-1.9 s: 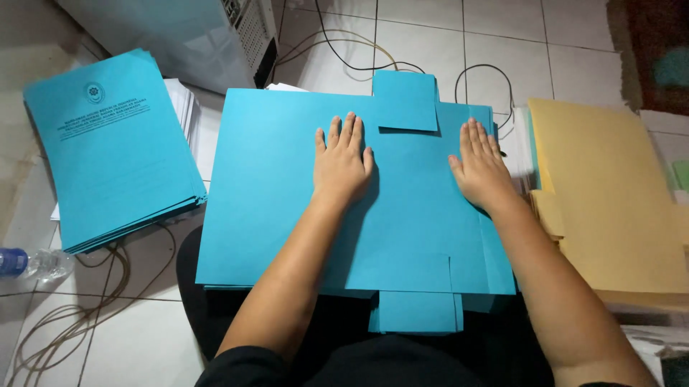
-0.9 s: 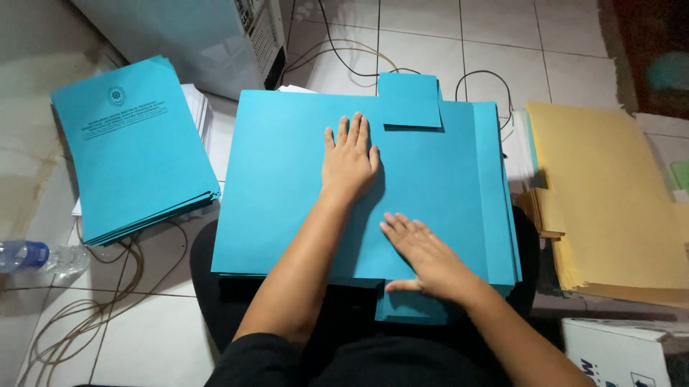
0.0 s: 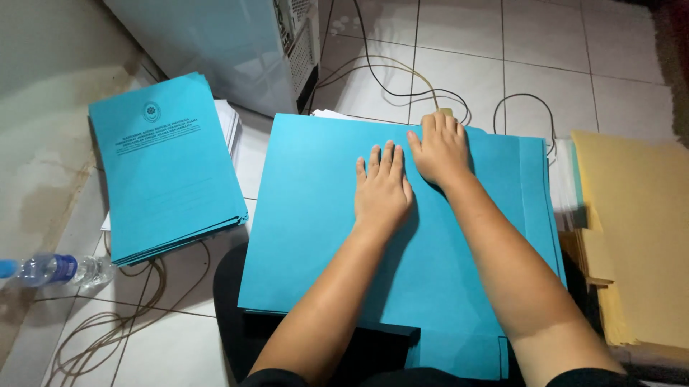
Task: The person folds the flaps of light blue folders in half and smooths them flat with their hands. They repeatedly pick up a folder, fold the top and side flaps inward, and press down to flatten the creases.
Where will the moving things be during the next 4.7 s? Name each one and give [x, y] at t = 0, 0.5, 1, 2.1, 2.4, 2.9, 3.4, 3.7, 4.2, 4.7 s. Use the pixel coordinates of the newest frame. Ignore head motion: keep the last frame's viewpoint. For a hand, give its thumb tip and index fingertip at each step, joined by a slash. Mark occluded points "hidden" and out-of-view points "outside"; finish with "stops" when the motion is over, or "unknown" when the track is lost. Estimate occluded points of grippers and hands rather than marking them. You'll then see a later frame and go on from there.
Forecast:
light blue folder: [401, 224] [400, 231] [415, 234] [420, 236] [416, 236] [409, 230] stops
left hand: [403, 181]/[399, 152] [407, 184]/[402, 156] [427, 285]/[413, 245] [415, 271]/[408, 234] [412, 264]/[405, 229] [415, 266]/[406, 229] [413, 266]/[405, 229] [416, 264]/[406, 228] [411, 134]/[391, 116] [452, 140]/[450, 110]
right hand: [410, 137]/[425, 131] [483, 222]/[514, 198] [483, 227]/[517, 202] [455, 256]/[485, 222] [447, 314]/[467, 266] [394, 167]/[419, 134] [443, 178]/[471, 150] [485, 183]/[517, 166] [487, 182]/[515, 164] [485, 180]/[515, 161]

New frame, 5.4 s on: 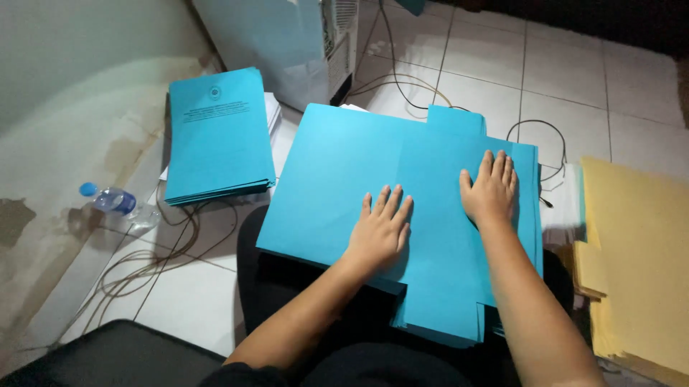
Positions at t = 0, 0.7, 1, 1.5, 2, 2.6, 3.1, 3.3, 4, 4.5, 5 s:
light blue folder: [219, 133] [219, 133] [216, 128] [210, 132] [210, 139] [394, 202] [396, 203] [399, 201] [394, 199] [395, 197] [397, 204]
left hand: [408, 226]/[411, 199] [269, 177]/[251, 163] [267, 175]/[249, 163] [248, 175]/[242, 180] [221, 182]/[224, 153] [432, 266]/[446, 237] [393, 189]/[401, 166] [394, 189]/[401, 166] [400, 194]/[401, 168] [392, 193]/[398, 169] [227, 123]/[261, 100]
right hand: [464, 173]/[490, 155] [305, 207]/[306, 180] [305, 205]/[306, 178] [305, 204]/[305, 177] [306, 201]/[308, 177] [501, 252]/[511, 222] [508, 247]/[526, 223] [509, 245]/[529, 221] [486, 246]/[519, 222] [464, 231]/[473, 208] [367, 239]/[387, 204]

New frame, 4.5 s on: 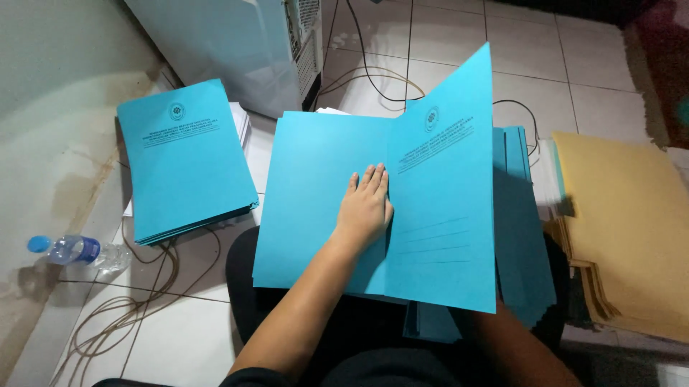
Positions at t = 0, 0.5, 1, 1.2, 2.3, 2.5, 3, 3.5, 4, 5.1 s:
light blue folder: [388, 202] [396, 214] [409, 214] [402, 214] [397, 208] [393, 207] [399, 208] [399, 212] [399, 209] [391, 210]
left hand: [385, 199]/[387, 173] [206, 166]/[237, 127] [416, 190]/[410, 162] [417, 192]/[410, 163] [416, 190]/[413, 162] [411, 183]/[407, 157] [405, 173]/[391, 146] stops
right hand: [461, 226]/[465, 201] [369, 254]/[382, 212] [464, 258]/[479, 225] [494, 259]/[503, 229] [475, 199]/[498, 174] [475, 147]/[497, 129] [477, 162]/[493, 139] [483, 274]/[487, 235] [437, 333]/[437, 248] [437, 172]/[467, 150]

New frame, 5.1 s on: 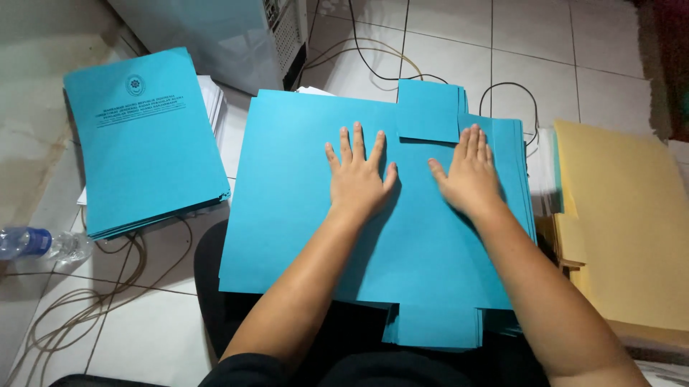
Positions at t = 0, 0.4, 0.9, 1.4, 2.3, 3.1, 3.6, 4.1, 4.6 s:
light blue folder: [375, 202] [380, 201] [380, 200] [381, 201] [388, 203] [393, 206] stops
light blue folder: [146, 140] [146, 140] [146, 140] [146, 140] [146, 140] [146, 140] [147, 140] [147, 148] [362, 193]
left hand: [393, 165]/[381, 132] [389, 166]/[379, 135] [391, 165]/[377, 133] [393, 164]/[377, 132] [388, 225]/[381, 188] [195, 209]/[189, 197] [214, 200]/[203, 186] [200, 223]/[194, 190] [415, 332]/[432, 302]
right hand: [427, 161]/[461, 136] [388, 142]/[407, 108] [391, 131]/[413, 97] [447, 205]/[483, 175] [446, 221]/[482, 191] [311, 298]/[296, 242] [307, 308]/[298, 243] [309, 304]/[304, 243] [451, 275]/[418, 223]

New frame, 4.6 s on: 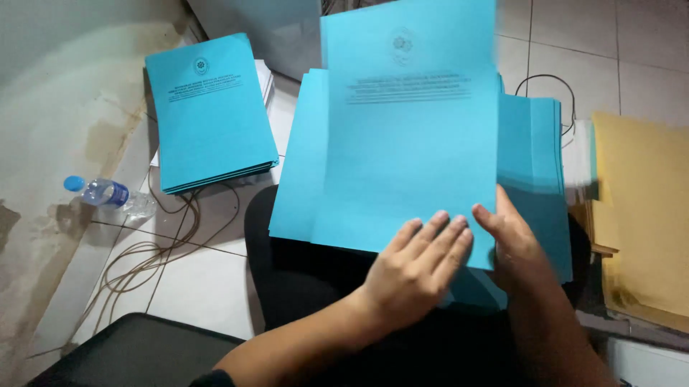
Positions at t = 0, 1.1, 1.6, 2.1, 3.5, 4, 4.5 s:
light blue folder: [409, 134] [408, 168] [404, 169] [408, 166] [412, 172] stops
left hand: [449, 256]/[466, 232] [416, 184]/[413, 145] [413, 185]/[410, 145] [404, 170]/[413, 145] [394, 121]/[408, 93] [383, 104]/[392, 77] [414, 126]/[425, 108]
right hand: [485, 205]/[454, 174] [525, 221]/[551, 186] [519, 222]/[546, 185] [527, 198]/[493, 185] [398, 231]/[403, 191] [402, 146]/[412, 110] [483, 226]/[496, 196]

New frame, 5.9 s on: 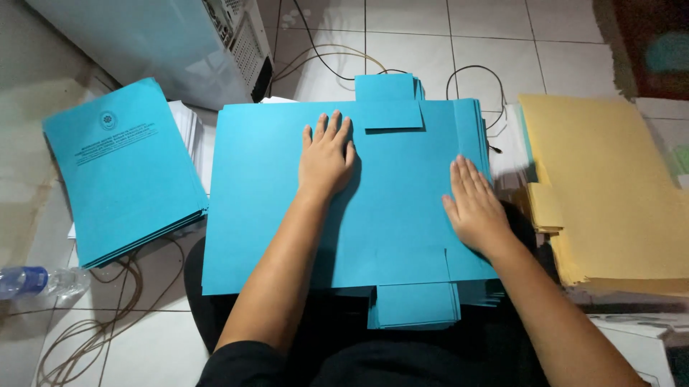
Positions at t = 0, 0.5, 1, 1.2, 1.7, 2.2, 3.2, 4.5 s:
left hand: [351, 144]/[349, 119] [362, 149]/[355, 120] [362, 147]/[351, 120] [363, 148]/[351, 120] [364, 150]/[351, 123] [360, 149]/[354, 119] [359, 144]/[347, 114] [359, 113]/[340, 91]
right hand: [444, 196]/[453, 163] [429, 132]/[440, 103] [427, 190]/[429, 146] [436, 241]/[435, 184] [399, 311]/[394, 231] [367, 177]/[380, 140] [413, 110]/[427, 95] [438, 208]/[459, 177]

